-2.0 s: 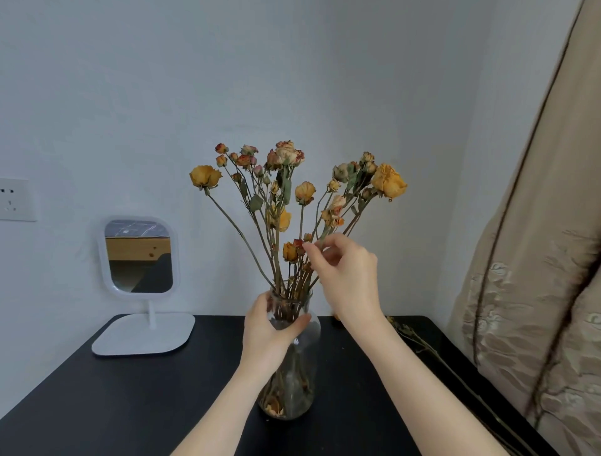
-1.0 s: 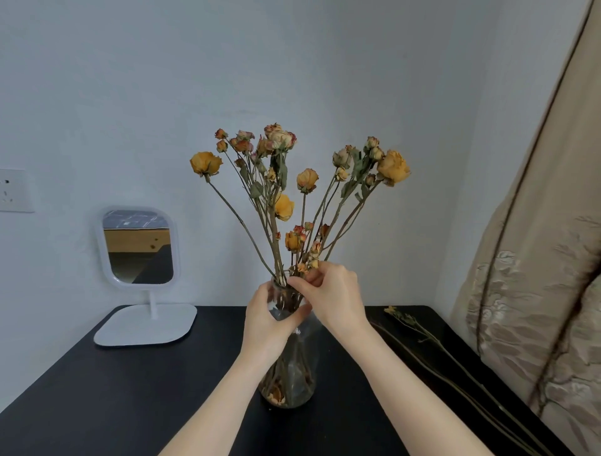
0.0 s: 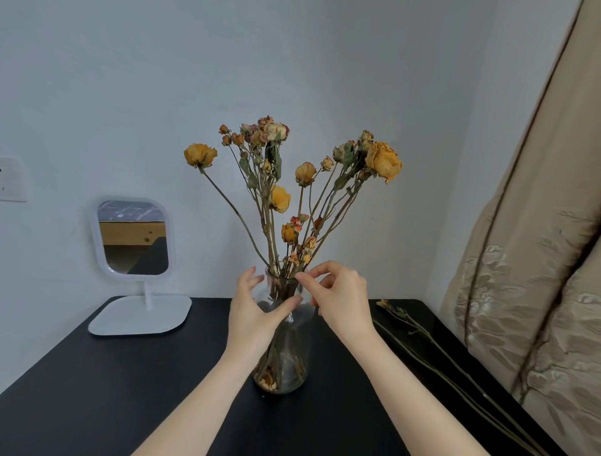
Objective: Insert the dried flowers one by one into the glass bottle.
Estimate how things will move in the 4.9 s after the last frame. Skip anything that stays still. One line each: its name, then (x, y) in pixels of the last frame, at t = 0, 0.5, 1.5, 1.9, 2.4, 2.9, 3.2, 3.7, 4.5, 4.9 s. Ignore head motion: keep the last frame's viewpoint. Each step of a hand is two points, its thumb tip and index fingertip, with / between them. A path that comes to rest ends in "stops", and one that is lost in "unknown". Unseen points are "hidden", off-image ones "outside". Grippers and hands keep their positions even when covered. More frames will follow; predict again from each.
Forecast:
dried orange rosebud on long green stem: (449, 381) (449, 381) (433, 359) (433, 361) (411, 365) (392, 358) (373, 349) (297, 255) (249, 82) (261, 122)
thin dark dried stem with tiny bud: hidden (390, 331) (390, 331) (430, 354) (438, 348) (449, 335) (437, 291) (424, 210) (383, 126) (380, 134)
left hand: (299, 294)/(259, 264) (380, 373)/(373, 370) (407, 344)/(404, 354) (403, 346)/(405, 354) (391, 333)/(390, 343) (383, 306)/(390, 320) (370, 308)/(372, 324) (284, 259)/(291, 274) (254, 98)/(268, 113) (267, 150)/(279, 164)
right hand: (297, 271)/(306, 274) (399, 343)/(403, 342) (430, 358)/(431, 361) (415, 357)/(425, 361) (426, 351)/(431, 361) (436, 305)/(437, 316) (430, 265)/(424, 267) (416, 212)/(405, 215) (373, 144)/(364, 149) (369, 152)/(360, 157)

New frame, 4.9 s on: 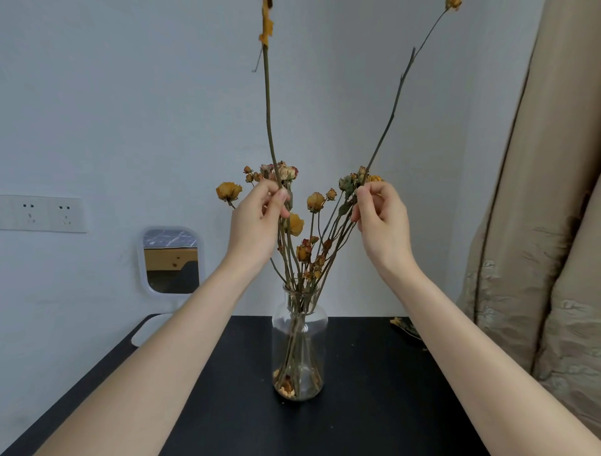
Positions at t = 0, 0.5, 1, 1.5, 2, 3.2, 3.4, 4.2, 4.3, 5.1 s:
clear glass bottle: (300, 348) (300, 348) (300, 348) (300, 348) (300, 348) (307, 356) (306, 353) (306, 349) (306, 349) (311, 353)
dried orange rosebud on long green stem: (276, 169) (298, 225) (290, 242) (294, 251) (294, 248) (320, 232) stops
thin dark dried stem with tiny bud: (367, 173) (361, 178) (365, 163) (373, 165) (366, 170) (340, 249) (344, 231) (332, 244) (330, 242) hidden
left hand: (282, 188)/(290, 198) (305, 234)/(302, 243) (303, 259)/(299, 258) (300, 248)/(299, 252) (296, 240)/(296, 241) (331, 308)/(300, 283) (330, 313)/(312, 287) (329, 313)/(312, 289) (329, 313)/(312, 291) (333, 304)/(301, 293)
right hand: (362, 185)/(354, 190) (354, 194)/(348, 199) (360, 178)/(353, 183) (368, 176)/(363, 181) (357, 190)/(353, 192) (335, 246)/(334, 250) (344, 215)/(345, 224) (331, 236)/(329, 252) (331, 236)/(330, 249) (318, 254)/(316, 252)

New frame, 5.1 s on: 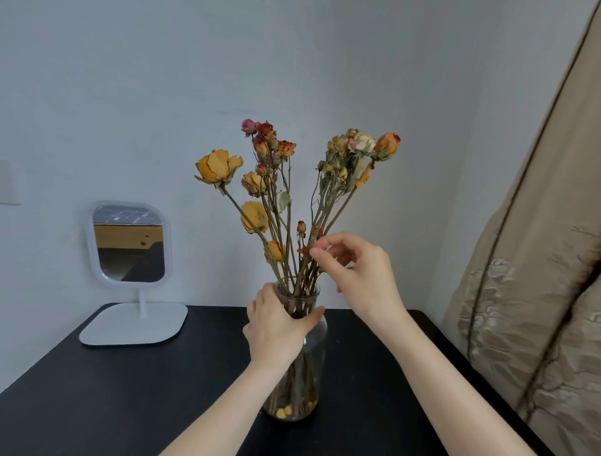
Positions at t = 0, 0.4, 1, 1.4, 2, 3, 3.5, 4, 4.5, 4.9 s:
clear glass bottle: (300, 367) (305, 354) (305, 354) (305, 354) (305, 354) (305, 354) (305, 354) (305, 354) (305, 354) (299, 352)
leafy dried stem with pale yellow buds: (411, 333) (411, 333) (411, 333) (411, 333) (411, 333) (411, 333) (484, 378) (483, 347) (463, 238) (418, 149)
dried cream rose cluster with leaves: (316, 235) (296, 224) (289, 222) (295, 223) (334, 223) (338, 228) stops
left hand: (324, 303)/(286, 288) (324, 303)/(285, 288) (322, 302)/(285, 293) (322, 297)/(287, 288) (324, 293)/(287, 286) (345, 365)/(341, 356) (365, 366)/(358, 357) (354, 362)/(356, 363) (315, 313)/(286, 280) (325, 304)/(303, 278)
right hand: (312, 247)/(311, 245) (290, 231)/(293, 234) (283, 230)/(286, 237) (291, 232)/(293, 240) (321, 223)/(315, 232) (407, 318)/(407, 317) (454, 381)/(467, 379) (429, 329)/(430, 334) (416, 216)/(404, 221) (392, 163)/(382, 170)

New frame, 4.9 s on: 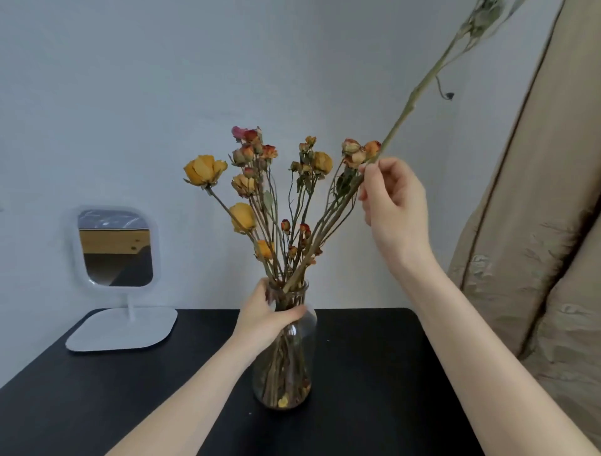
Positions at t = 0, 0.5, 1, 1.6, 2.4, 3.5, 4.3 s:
leafy dried stem with pale yellow buds: (380, 150) (364, 149) (330, 168) (307, 173) (314, 219) (306, 245) (296, 267)
left hand: (311, 303)/(290, 278) (312, 301)/(283, 282) (310, 301)/(282, 282) (309, 302)/(281, 283) (308, 301)/(280, 282) (310, 298)/(277, 282) (303, 304)/(281, 287)
right hand: (369, 164)/(359, 171) (346, 176)/(340, 179) (314, 200)/(311, 201) (292, 195)/(302, 206) (292, 215)/(307, 239) (299, 230)/(299, 232) (288, 282)/(300, 276)

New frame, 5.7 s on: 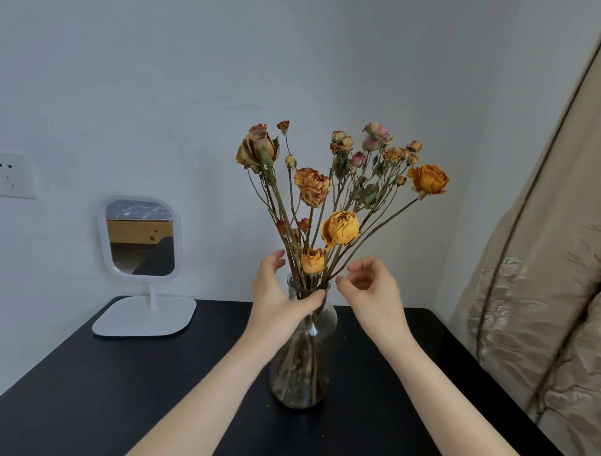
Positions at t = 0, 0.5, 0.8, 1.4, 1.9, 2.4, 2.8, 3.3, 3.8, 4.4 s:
clear glass bottle: (303, 348) (302, 346) (302, 346) (302, 346) (302, 346) (302, 346) (302, 346) (302, 346) (305, 343) (298, 284)
dried pale green rose: (286, 226) (299, 226) (303, 213) (319, 220) (326, 218) stops
left hand: (324, 289)/(286, 249) (301, 268)/(305, 263) (291, 252)/(296, 252) (309, 268)/(319, 254) (312, 233)/(312, 251) (308, 238)/(307, 265) (319, 252)/(309, 268) (313, 281)/(316, 277) (314, 359)/(287, 300) (315, 303)/(284, 259)
right hand: (338, 276)/(346, 266) (303, 277)/(305, 273) (306, 265)/(306, 267) (317, 265)/(318, 267) (318, 261)/(317, 260) (327, 263)/(325, 267) (324, 269)/(324, 269) (325, 281)/(321, 276) (303, 316)/(321, 289) (290, 250)/(299, 240)

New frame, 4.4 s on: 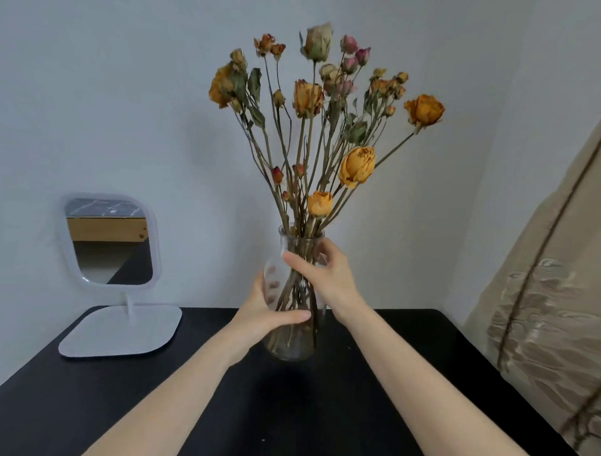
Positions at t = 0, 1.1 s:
clear glass bottle: (295, 296) (283, 292)
left hand: (315, 317)/(278, 262) (298, 308)/(271, 271)
right hand: (284, 254)/(294, 241) (275, 263)/(284, 252)

